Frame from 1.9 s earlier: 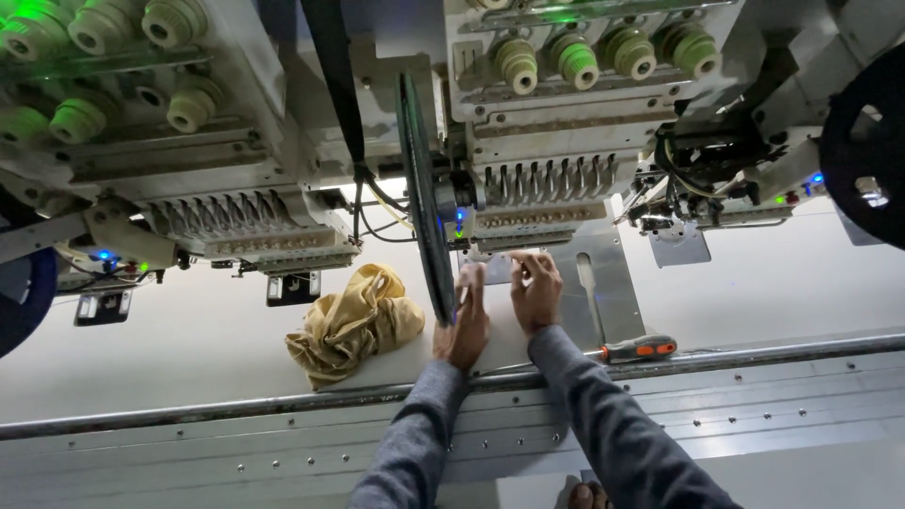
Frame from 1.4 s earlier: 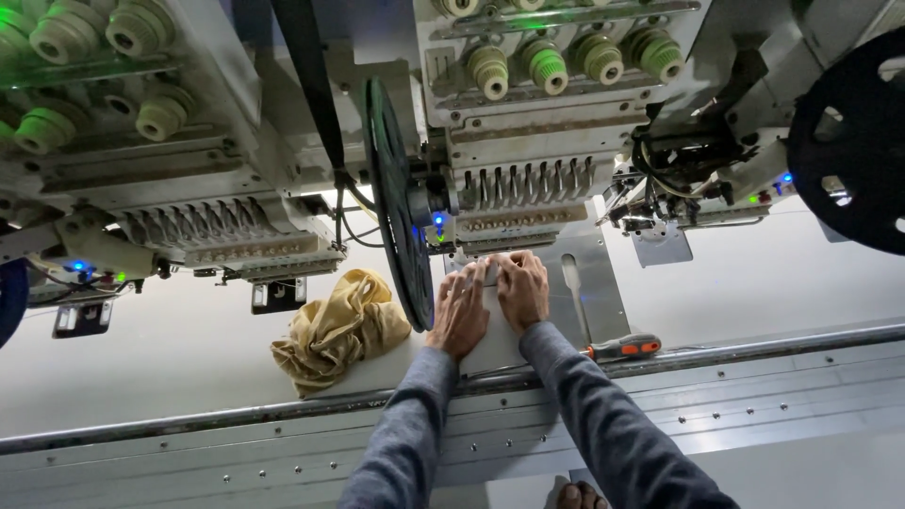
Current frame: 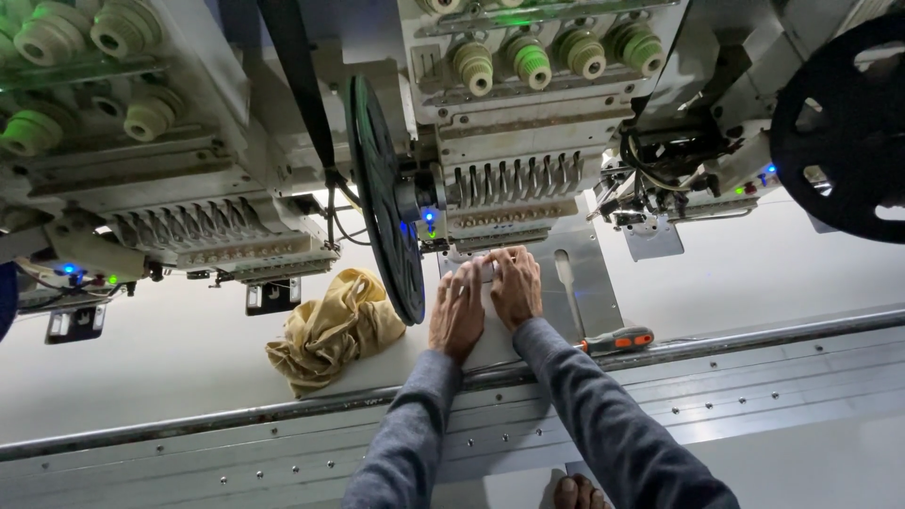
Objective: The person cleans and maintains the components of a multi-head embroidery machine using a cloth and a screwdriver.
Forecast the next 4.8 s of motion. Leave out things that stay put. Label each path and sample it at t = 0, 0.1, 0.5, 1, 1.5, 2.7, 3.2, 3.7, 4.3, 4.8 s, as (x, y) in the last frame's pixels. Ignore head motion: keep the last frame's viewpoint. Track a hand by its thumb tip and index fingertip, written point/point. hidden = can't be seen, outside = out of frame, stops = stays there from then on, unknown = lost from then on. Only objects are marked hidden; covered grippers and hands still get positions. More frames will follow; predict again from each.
screwdriver with orange and grey handle: (598, 344) (598, 344) (598, 344) (598, 344) (598, 344) (528, 219) (519, 225) (504, 242) stops
left hand: (475, 302)/(474, 259) (479, 303)/(484, 261) (476, 300)/(481, 261) (519, 325)/(515, 313) (541, 355)/(538, 343) (451, 282)/(453, 292) (501, 251)/(493, 228) (495, 246)/(493, 242) stops
right hand: (499, 271)/(487, 262) (497, 269)/(490, 254) (498, 274)/(491, 257) (506, 266)/(498, 262) (515, 265)/(501, 255) (523, 229)/(520, 177) (493, 238)/(506, 191) (479, 256)/(491, 218) stops

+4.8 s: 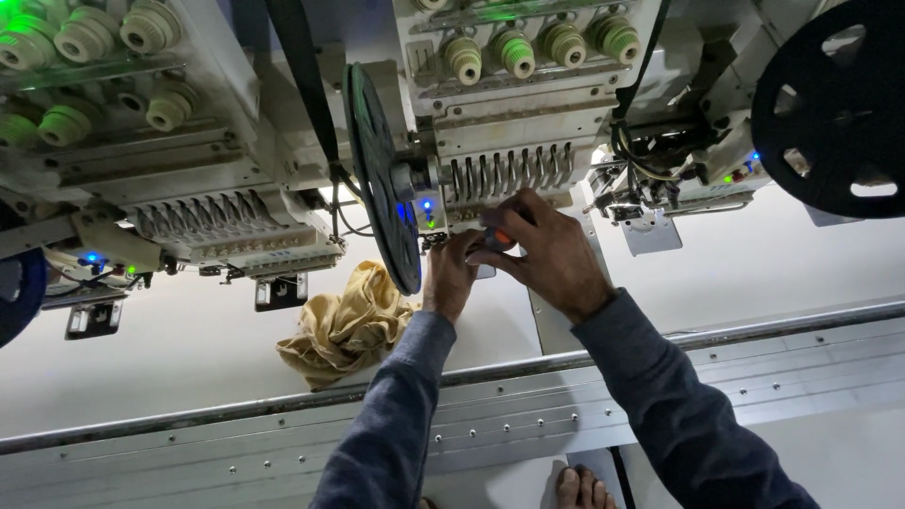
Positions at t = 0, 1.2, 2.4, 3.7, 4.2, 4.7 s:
screwdriver with orange and grey handle: (492, 240) (502, 225) (501, 238) (504, 238) (509, 237) (512, 228)
left hand: (486, 247)/(489, 240) (489, 250)/(494, 235) (500, 250)/(500, 245) (510, 242)/(505, 242) (512, 242)/(510, 243) (506, 244)/(515, 231)
right hand: (475, 254)/(485, 220) (478, 244)/(490, 187) (495, 251)/(475, 226) (508, 243)/(496, 223) (508, 242)/(503, 223) (504, 235)/(513, 199)

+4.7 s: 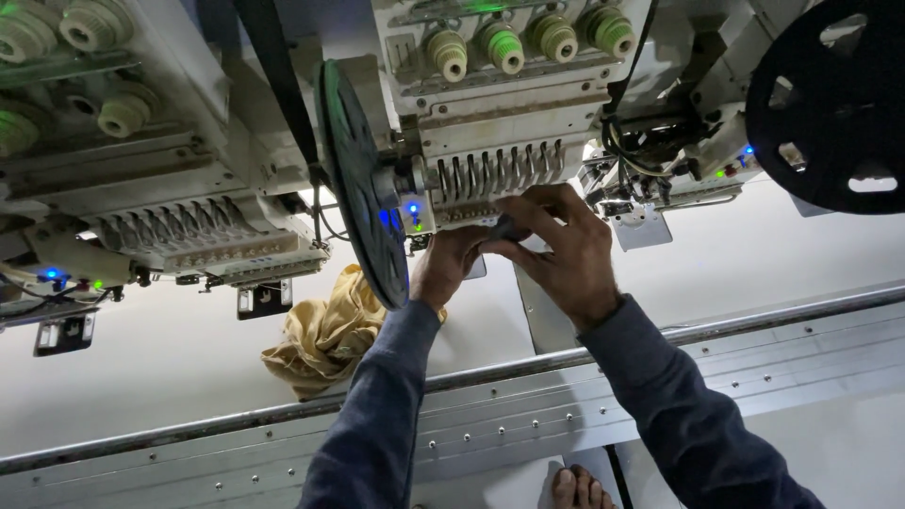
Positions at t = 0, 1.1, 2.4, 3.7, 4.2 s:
right hand: (492, 239)/(501, 202) (507, 229)/(492, 203) (484, 239)/(479, 195) (488, 236)/(486, 196) (487, 248)/(482, 206)

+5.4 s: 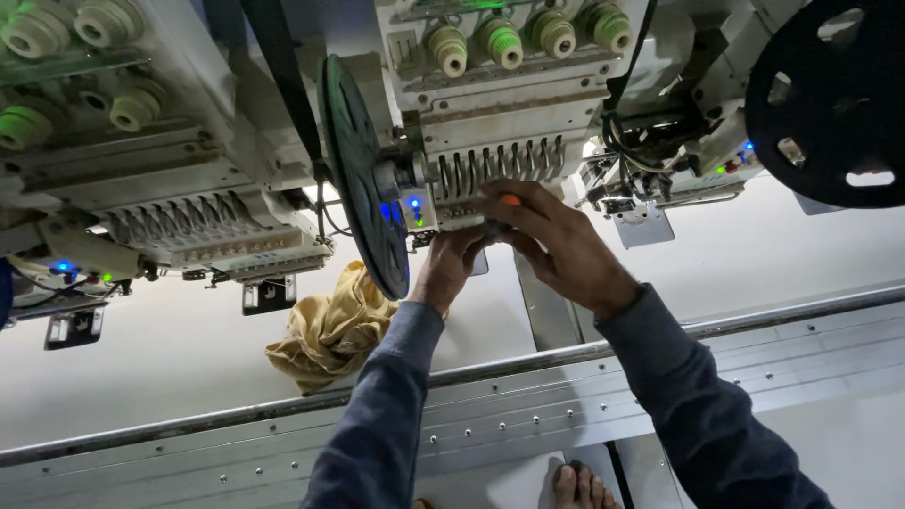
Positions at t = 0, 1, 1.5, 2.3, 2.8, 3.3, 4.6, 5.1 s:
screwdriver with orange and grey handle: (496, 222) (465, 226) (466, 227) (472, 230) (462, 217) (454, 226) stops
left hand: (497, 240)/(499, 234) (467, 259)/(472, 241) (458, 293)/(457, 273) (477, 265)/(470, 243) (479, 252)/(469, 231) (470, 240)/(468, 230) (471, 251)/(468, 230) (467, 241)/(471, 236)
right hand: (493, 232)/(476, 206) (463, 232)/(452, 210) (462, 234)/(452, 205) (442, 248)/(476, 204) (463, 231)/(450, 224) (469, 227)/(448, 206) (449, 239)/(451, 209) (461, 231)/(452, 203)

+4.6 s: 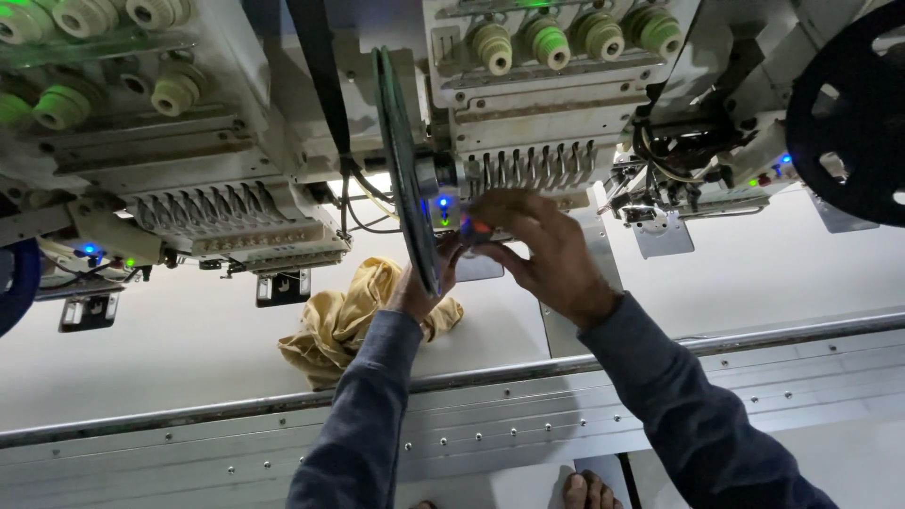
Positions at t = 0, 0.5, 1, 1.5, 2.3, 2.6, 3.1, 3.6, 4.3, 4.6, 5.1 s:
screwdriver with orange and grey handle: (472, 232) (472, 231) (472, 229) (472, 219) (474, 232) (477, 226) (488, 223) (498, 203) (518, 211) (518, 218) (528, 218)
left hand: (481, 254)/(478, 233) (477, 244)/(481, 239) (477, 249)/(481, 235) (482, 231)/(484, 222) (466, 250)/(470, 238) (473, 251)/(472, 242) (477, 250)/(476, 240) (483, 247)/(482, 239) (507, 236)/(509, 222) (512, 240)/(515, 236) (517, 239)/(520, 232)
right hand: (463, 241)/(467, 211) (475, 234)/(468, 205) (471, 236)/(470, 201) (475, 224)/(455, 200) (473, 245)/(459, 204) (473, 238)/(465, 199) (479, 228)/(484, 198) (491, 216)/(489, 174) (505, 224)/(518, 188) (516, 226)/(511, 197) (536, 228)/(508, 190)

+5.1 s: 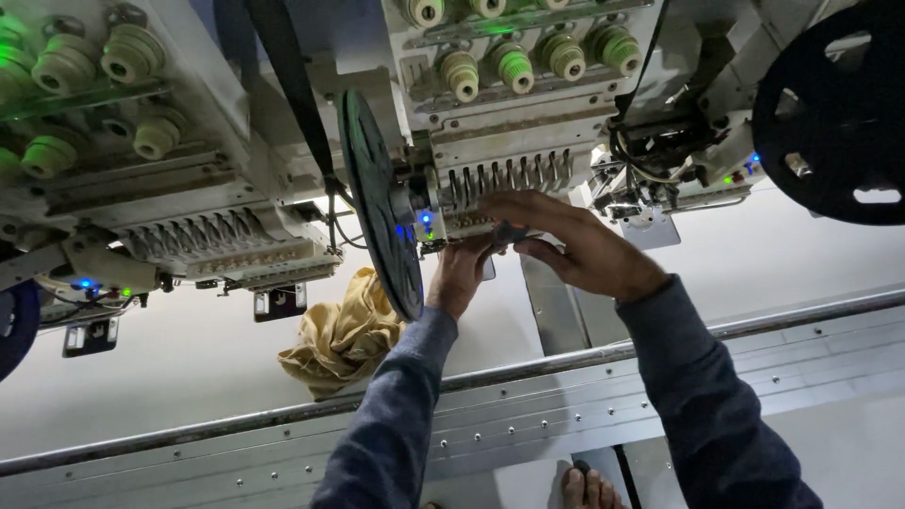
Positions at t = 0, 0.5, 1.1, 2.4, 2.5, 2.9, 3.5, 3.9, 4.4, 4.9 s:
screwdriver with orange and grey handle: (505, 233) (498, 235) (500, 240) (498, 246) (508, 251) (533, 248) (532, 350) (492, 372) (437, 403) (481, 374)
crumpled yellow cloth: (344, 335) (344, 335) (344, 335) (344, 335) (344, 335) (344, 335) (344, 335) (346, 344) (363, 340) (311, 367)
left hand: (503, 246)/(506, 238) (500, 244)/(501, 238) (496, 248)/(499, 242) (491, 264)/(494, 265) (497, 258)/(501, 261) (518, 245)/(519, 244) (513, 342)/(518, 314) (388, 330)/(379, 307) (338, 327)/(358, 305) (276, 342)/(304, 346)
right hand: (514, 242)/(482, 207) (487, 249)/(488, 208) (493, 249)/(479, 224) (490, 256)/(482, 226) (495, 259)/(497, 226) (528, 262)/(538, 224) (559, 383)/(549, 364) (515, 411)/(504, 386) (457, 437)/(436, 403) (509, 411)/(497, 386)

